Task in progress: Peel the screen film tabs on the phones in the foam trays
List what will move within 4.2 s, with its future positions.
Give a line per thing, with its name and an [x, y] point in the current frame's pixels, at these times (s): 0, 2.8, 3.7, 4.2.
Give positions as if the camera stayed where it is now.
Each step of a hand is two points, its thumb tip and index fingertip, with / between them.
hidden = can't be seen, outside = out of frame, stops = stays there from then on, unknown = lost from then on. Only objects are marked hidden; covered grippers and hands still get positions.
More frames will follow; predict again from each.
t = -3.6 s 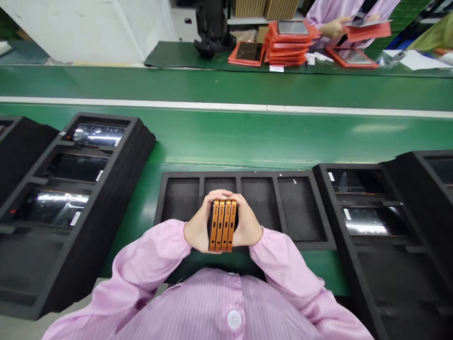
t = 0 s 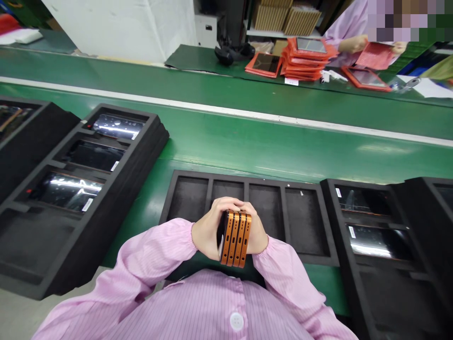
stack of orange-edged phones: [234, 238] [235, 242] [232, 230] [221, 226]
left hand: [234, 276]/[240, 211] [240, 256]/[243, 215] [216, 254]/[240, 242] [215, 198]/[218, 184]

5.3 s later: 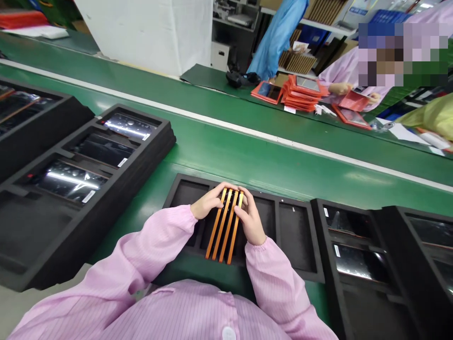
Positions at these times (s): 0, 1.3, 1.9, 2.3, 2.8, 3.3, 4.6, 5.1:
stack of orange-edged phones: [225, 225] [228, 227] [229, 229] [230, 229] [229, 229] [231, 231] [231, 235] [230, 236]
left hand: [225, 204]/[237, 190] [225, 223]/[238, 194] [228, 212]/[242, 196] [232, 215]/[241, 196] [226, 224]/[239, 197] [235, 216]/[244, 191] [235, 279]/[239, 212] [231, 282]/[238, 213]
right hand: [235, 205]/[239, 187] [230, 222]/[240, 192] [236, 210]/[242, 193] [241, 214]/[242, 194] [239, 219]/[240, 192] [234, 222]/[242, 196] [215, 257]/[234, 208] unknown

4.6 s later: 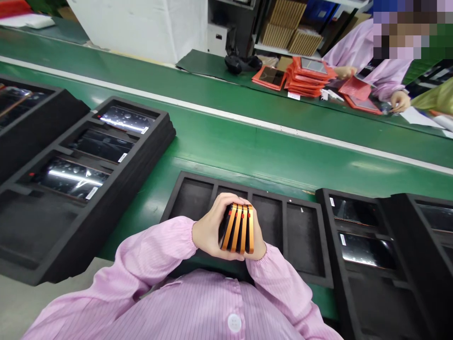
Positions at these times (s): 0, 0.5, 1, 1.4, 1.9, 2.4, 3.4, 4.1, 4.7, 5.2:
stack of orange-edged phones: [237, 228] [236, 229] [234, 224] [236, 226] [227, 230] [228, 228] [233, 220] [234, 221] [237, 218] [240, 237]
left hand: [243, 271]/[245, 205] [239, 274]/[244, 206] [238, 260]/[243, 201] [233, 242]/[247, 228] [220, 292]/[230, 234] [226, 193]/[232, 187] [237, 189]/[242, 182] [238, 187]/[240, 178] [245, 252]/[243, 179] [236, 291]/[254, 303]

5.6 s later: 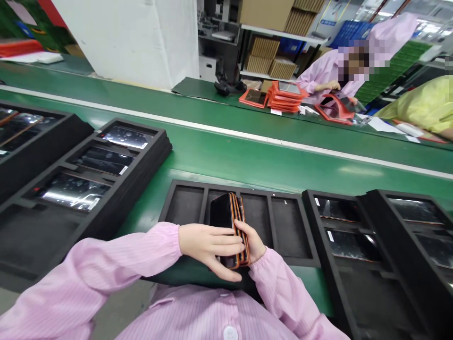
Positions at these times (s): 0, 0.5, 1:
stack of orange-edged phones: [230, 230] [222, 219] [261, 218]
left hand: [227, 271]/[240, 279] [192, 240]/[198, 245] [174, 242]/[183, 243]
right hand: [230, 221]/[227, 235] [213, 215]/[214, 211] [253, 211]/[253, 211]

